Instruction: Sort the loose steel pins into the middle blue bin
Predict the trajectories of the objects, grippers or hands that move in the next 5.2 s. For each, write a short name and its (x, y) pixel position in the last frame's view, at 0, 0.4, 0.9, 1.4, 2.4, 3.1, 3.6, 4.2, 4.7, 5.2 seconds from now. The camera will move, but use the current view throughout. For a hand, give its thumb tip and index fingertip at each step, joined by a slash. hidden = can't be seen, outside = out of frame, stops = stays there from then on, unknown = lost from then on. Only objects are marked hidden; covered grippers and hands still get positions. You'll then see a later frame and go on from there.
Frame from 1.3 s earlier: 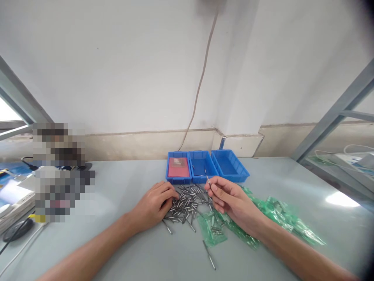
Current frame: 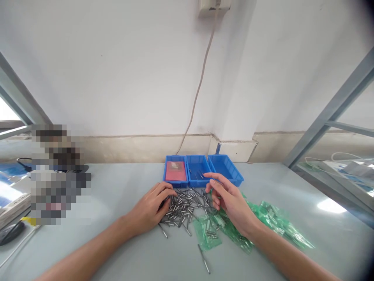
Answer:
steel pin: hidden hidden (196, 204) (203, 195) (203, 186) (212, 182) (206, 186) (207, 180) (206, 185) (209, 178)
right hand: (211, 178)/(205, 176) (197, 208)/(194, 203) (201, 199)/(200, 206) (205, 191)/(205, 198) (205, 187)/(211, 189) (208, 182)/(213, 187) (204, 189)/(211, 194) (209, 182)/(206, 185) (204, 187)/(210, 193) (211, 177)/(212, 190)

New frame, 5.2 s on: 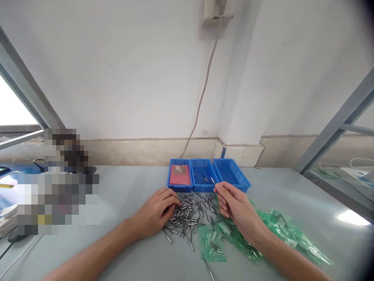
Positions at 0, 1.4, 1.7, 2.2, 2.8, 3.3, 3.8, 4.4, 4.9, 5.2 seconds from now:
steel pin: hidden (199, 207) (201, 203) (206, 199) (204, 200) (205, 202) (209, 198) (208, 191) (212, 191) (208, 201)
right hand: (215, 182)/(217, 195) (208, 211)/(199, 212) (208, 205)/(201, 208) (211, 197)/(206, 201) (209, 201)/(205, 203) (207, 201)/(207, 205) (209, 194)/(217, 219) (213, 191)/(209, 197) (211, 193)/(215, 201) (207, 202)/(213, 207)

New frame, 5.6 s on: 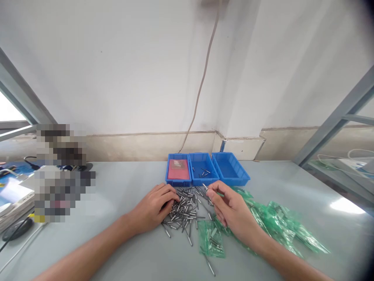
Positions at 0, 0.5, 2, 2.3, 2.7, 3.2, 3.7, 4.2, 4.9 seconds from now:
steel pin: (206, 187) (204, 172) hidden hidden hidden hidden hidden hidden hidden
steel pin: hidden hidden (203, 198) (206, 198) (207, 199) (208, 200) (209, 199) (210, 199) (212, 198)
right hand: (209, 187)/(211, 199) (216, 177)/(208, 177) (207, 200)/(212, 207) (209, 202)/(216, 208) (209, 203)/(218, 209) (209, 201)/(215, 205) (210, 191)/(210, 194) (211, 190)/(211, 194) (214, 190)/(212, 195)

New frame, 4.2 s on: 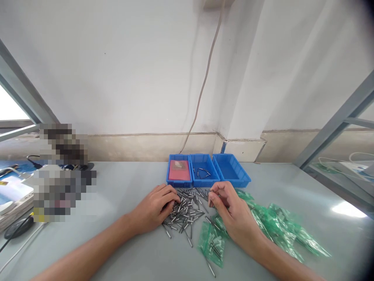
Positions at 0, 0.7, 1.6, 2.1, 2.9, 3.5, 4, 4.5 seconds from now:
steel pin: (210, 200) (213, 199) (215, 198) (213, 198) (208, 197) (205, 195) (213, 191) (206, 196)
right hand: (212, 191)/(212, 195) (215, 191)/(213, 196) (217, 190)/(216, 195) (216, 189)/(217, 196) (209, 193)/(210, 199) (213, 195)/(201, 194) (217, 190)/(209, 193) (212, 195)/(210, 200)

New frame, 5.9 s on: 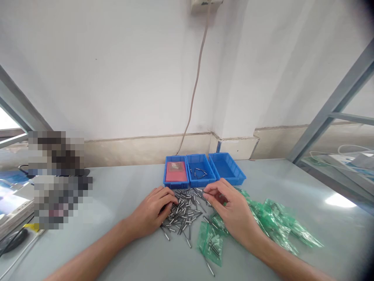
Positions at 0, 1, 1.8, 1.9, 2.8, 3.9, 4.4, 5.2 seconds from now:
steel pin: (201, 192) (200, 174) hidden hidden hidden hidden hidden hidden
steel pin: hidden hidden (197, 211) (198, 210) (201, 204) stops
right hand: (207, 193)/(205, 196) (214, 177)/(206, 179) (201, 210)/(200, 216) (201, 209)/(201, 215) (205, 197)/(204, 204) (204, 202)/(209, 208) (202, 204)/(208, 208) (201, 204)/(207, 209)

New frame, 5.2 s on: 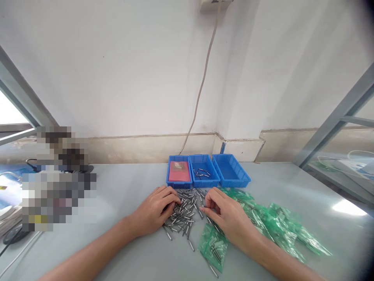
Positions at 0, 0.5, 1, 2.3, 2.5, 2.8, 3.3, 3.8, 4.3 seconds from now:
steel pin: (204, 206) (204, 205) (203, 205) (203, 205) (203, 205) (203, 204) (203, 204) (204, 204) (205, 196)
right hand: (204, 205)/(210, 210) (203, 205)/(208, 210) (203, 205)/(208, 210) (203, 204)/(207, 210) (203, 204)/(207, 210) (203, 204)/(208, 210) (204, 204)/(208, 210) (206, 198)/(208, 205) (212, 193)/(205, 204)

